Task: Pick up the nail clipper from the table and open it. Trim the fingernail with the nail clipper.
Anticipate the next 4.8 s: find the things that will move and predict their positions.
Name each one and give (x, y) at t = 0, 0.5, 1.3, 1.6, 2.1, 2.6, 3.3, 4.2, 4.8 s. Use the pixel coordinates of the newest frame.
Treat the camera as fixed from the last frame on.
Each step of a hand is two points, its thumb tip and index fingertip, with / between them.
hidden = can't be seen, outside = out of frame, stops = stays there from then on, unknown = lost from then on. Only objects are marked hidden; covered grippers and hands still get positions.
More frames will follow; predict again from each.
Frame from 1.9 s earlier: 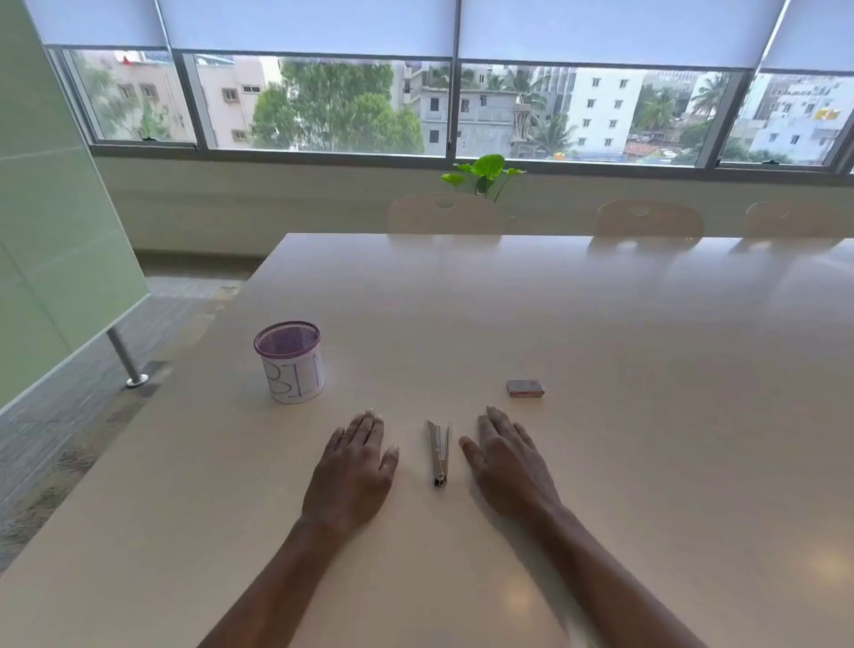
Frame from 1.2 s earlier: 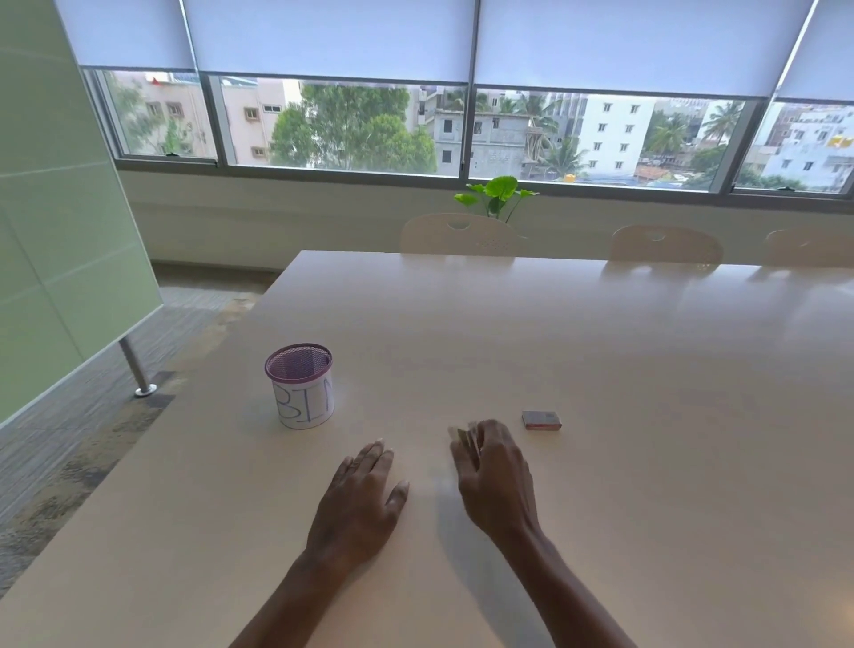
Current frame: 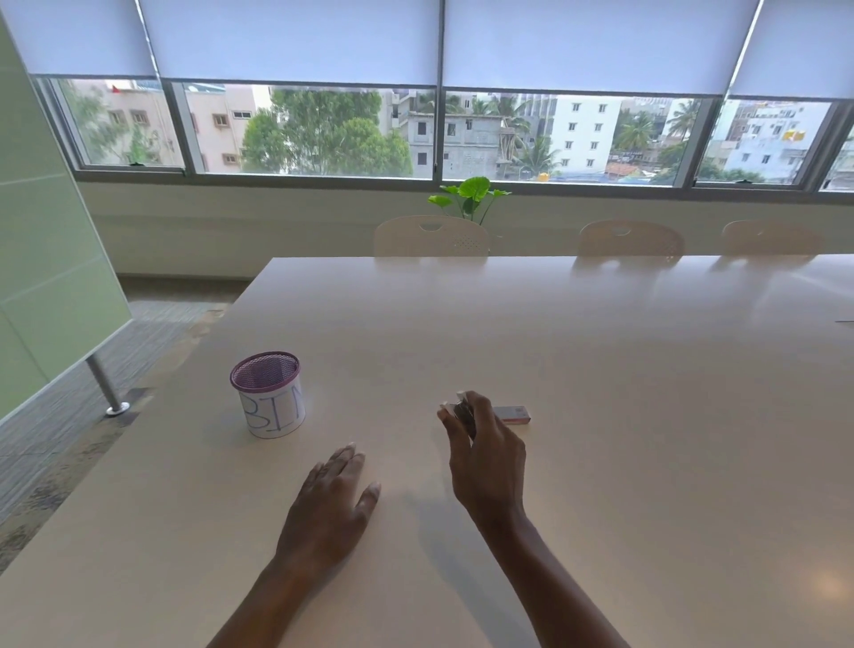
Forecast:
small metal stapler: (464, 415) (466, 415) (453, 426) (430, 439) (395, 449) (403, 450) (442, 480) (418, 486) (415, 483)
left hand: (375, 475)/(364, 441) (374, 476)/(364, 441) (374, 475)/(365, 443) (385, 465)/(380, 444) (381, 447)/(392, 445) (387, 447)/(398, 448) (419, 461)/(438, 465) (413, 453)/(423, 457) (410, 453)/(426, 454)
right hand: (446, 409)/(460, 401) (446, 406)/(461, 397) (424, 429)/(449, 411) (430, 429)/(421, 435) (389, 451)/(393, 458) (398, 448)/(397, 461) (462, 406)/(437, 406) (417, 440)/(407, 421) (418, 435)/(408, 421)

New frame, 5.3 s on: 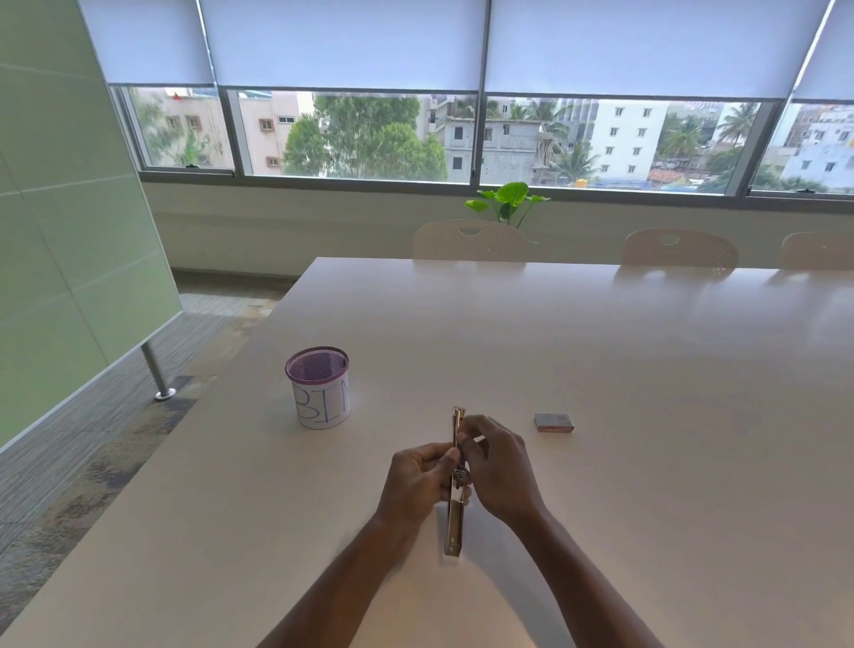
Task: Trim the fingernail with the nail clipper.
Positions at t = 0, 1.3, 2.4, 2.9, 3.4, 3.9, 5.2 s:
small metal stapler: (458, 482) (436, 471) (436, 489) (438, 489) (436, 488) (438, 488) (478, 423)
left hand: (455, 453)/(468, 451) (434, 449)/(455, 454) (442, 466)/(458, 480) (445, 465)/(464, 471) (444, 462)/(460, 467) (446, 463)/(463, 470) (469, 461)/(469, 442)
right hand: (462, 435)/(456, 440) (445, 456)/(435, 452) (446, 467)/(476, 427) (458, 456)/(472, 427) (453, 452)/(469, 425) (453, 457)/(471, 426) (524, 431)/(461, 437)

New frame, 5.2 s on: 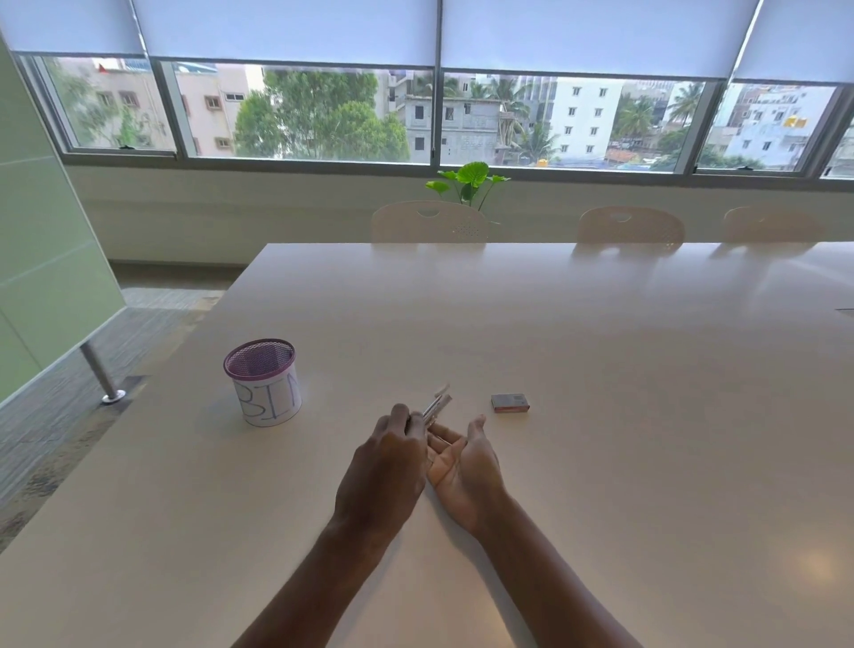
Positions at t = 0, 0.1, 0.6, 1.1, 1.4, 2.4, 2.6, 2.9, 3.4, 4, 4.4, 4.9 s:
small metal stapler: (430, 410) (441, 424) (425, 414) (420, 416) (397, 456) (437, 431) (425, 427) (406, 459) (406, 462) (428, 417) (415, 423) (383, 452)
short dark piece of staples: hidden hidden hidden hidden hidden hidden hidden hidden hidden hidden (451, 465) (458, 502)
left hand: (422, 450)/(421, 430) (419, 471)/(421, 441) (420, 428)/(418, 417) (410, 425)/(418, 420) (400, 427)/(417, 428) (426, 441)/(433, 433) (415, 434)/(426, 434) (410, 432)/(430, 437) (411, 432)/(432, 430) (419, 440)/(426, 427) (408, 428)/(417, 431) (378, 429)/(391, 424)
right hand: (478, 414)/(417, 424) (478, 415)/(411, 426) (483, 408)/(420, 417) (471, 404)/(417, 414) (424, 420)/(407, 420) (476, 416)/(401, 421) (456, 410)/(410, 425) (419, 432)/(410, 424) (420, 429)/(417, 432) (466, 413)/(401, 422) (478, 409)/(419, 423) (487, 403)/(442, 419)

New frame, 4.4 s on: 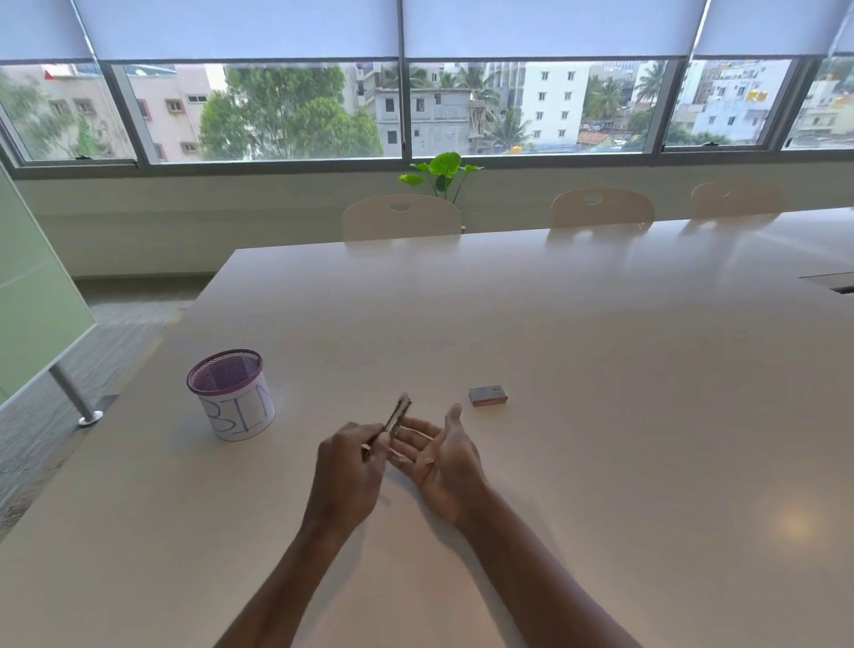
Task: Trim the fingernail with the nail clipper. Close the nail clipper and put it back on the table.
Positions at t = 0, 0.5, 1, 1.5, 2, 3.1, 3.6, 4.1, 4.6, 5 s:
small metal stapler: (391, 424) (363, 456) (377, 466) (382, 468) (365, 445) (397, 472) (404, 471) stops
short dark piece of staples: (430, 464) (439, 500) (439, 500) (439, 500) (439, 500) (439, 500) hidden hidden hidden hidden
left hand: (382, 430)/(392, 432) (353, 433)/(366, 427) (367, 439)/(387, 436) (374, 437)/(392, 433) (350, 422)/(360, 411) (354, 482)/(352, 478) (328, 468)/(326, 463) (302, 464)/(313, 448) (298, 460)/(308, 443) (300, 465)/(310, 453)
right hand: (454, 404)/(395, 423) (461, 399)/(418, 418) (367, 449)/(372, 444) (378, 430)/(390, 418) (347, 469)/(364, 443) (430, 470)/(436, 468) (442, 504)/(437, 505) (259, 376)/(261, 376) (234, 345)/(226, 339) (473, 363)/(462, 352)

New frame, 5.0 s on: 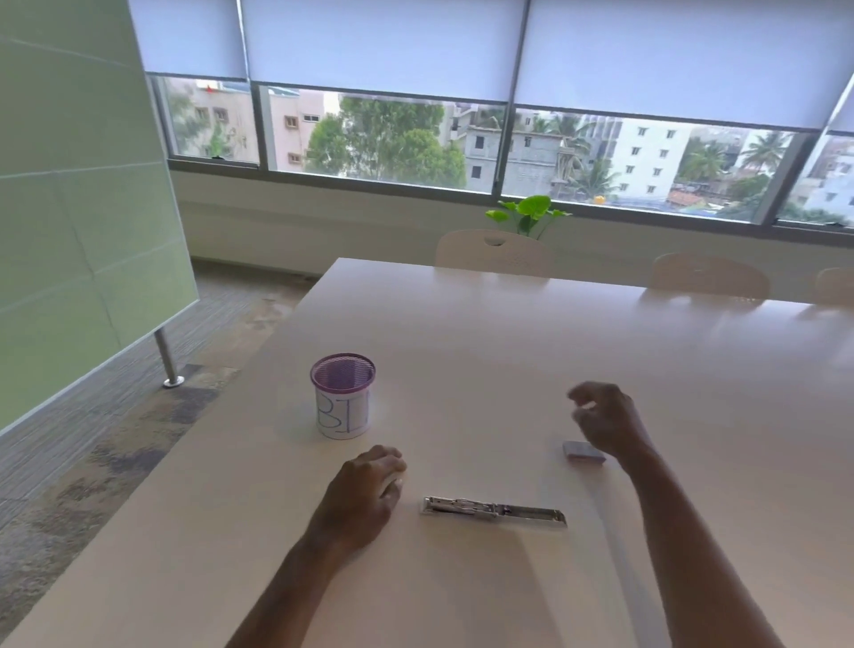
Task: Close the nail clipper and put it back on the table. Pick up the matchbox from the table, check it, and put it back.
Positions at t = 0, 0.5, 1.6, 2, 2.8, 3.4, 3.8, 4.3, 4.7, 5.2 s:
small matchbox-like staple box: (584, 453) (584, 453) (585, 446) (572, 448) (555, 443) (550, 442) (554, 446) (555, 448) (553, 439) (557, 436)
left hand: (399, 479)/(408, 470) (401, 484)/(409, 474) (424, 454)/(430, 450) (564, 439)/(550, 441) (538, 438)/(537, 443) (534, 438)/(532, 443) (539, 442)/(537, 445) (537, 442)/(534, 444) (533, 438)/(526, 437) (537, 439)/(534, 437)
right hand: (579, 417)/(568, 402) (605, 478)/(610, 442) (589, 468)/(594, 451) (572, 473)/(584, 456) (580, 458)/(573, 440) (580, 451)/(581, 454) (572, 452)/(571, 465) (579, 455)/(576, 464) (610, 451)/(617, 446) (591, 439)/(574, 435)

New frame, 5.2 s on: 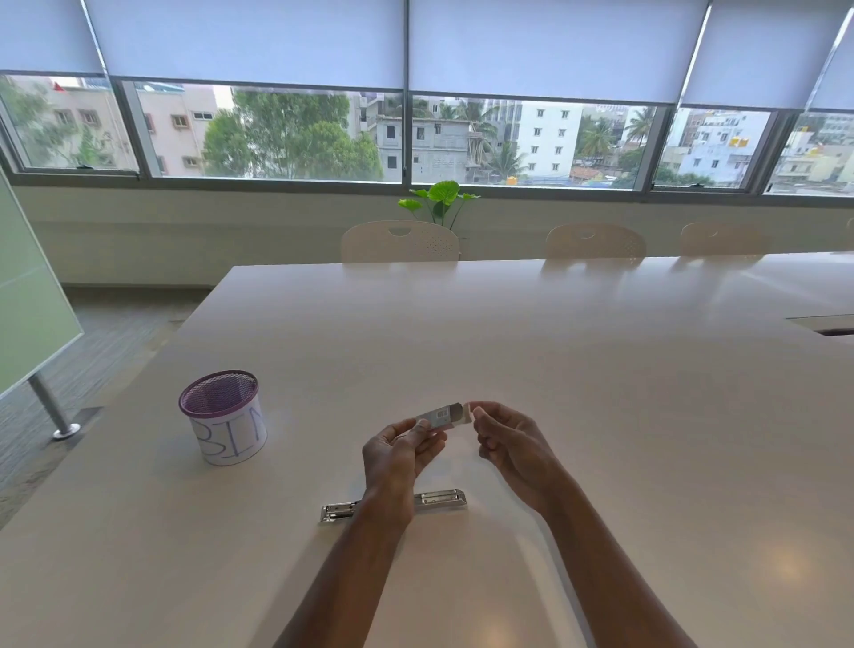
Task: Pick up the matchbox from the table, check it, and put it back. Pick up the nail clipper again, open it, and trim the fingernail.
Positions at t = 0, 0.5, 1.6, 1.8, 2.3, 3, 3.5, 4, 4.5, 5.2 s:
small metal stapler: (414, 502) (414, 502) (414, 502) (414, 502) (414, 502) (414, 502) (360, 516) (362, 485) (354, 521) (342, 525)
small matchbox-like staple box: (442, 417) (441, 422) (440, 422) (436, 420) (455, 418) (467, 439) stops
left hand: (426, 424)/(426, 422) (433, 424)/(432, 418) (433, 425)/(431, 418) (429, 424)/(427, 419) (422, 411)/(411, 409) (334, 541)/(337, 507) (326, 518)/(328, 512) (352, 441)/(373, 437) (360, 445)/(382, 443) (359, 448)/(382, 450)
right hand: (474, 414)/(461, 412) (463, 417)/(461, 421) (464, 415)/(460, 423) (460, 412)/(458, 424) (466, 434)/(468, 415) (462, 422)/(465, 408) (375, 509)/(379, 503) (355, 479)/(374, 488) (367, 450)/(351, 434) (364, 457)/(355, 457)

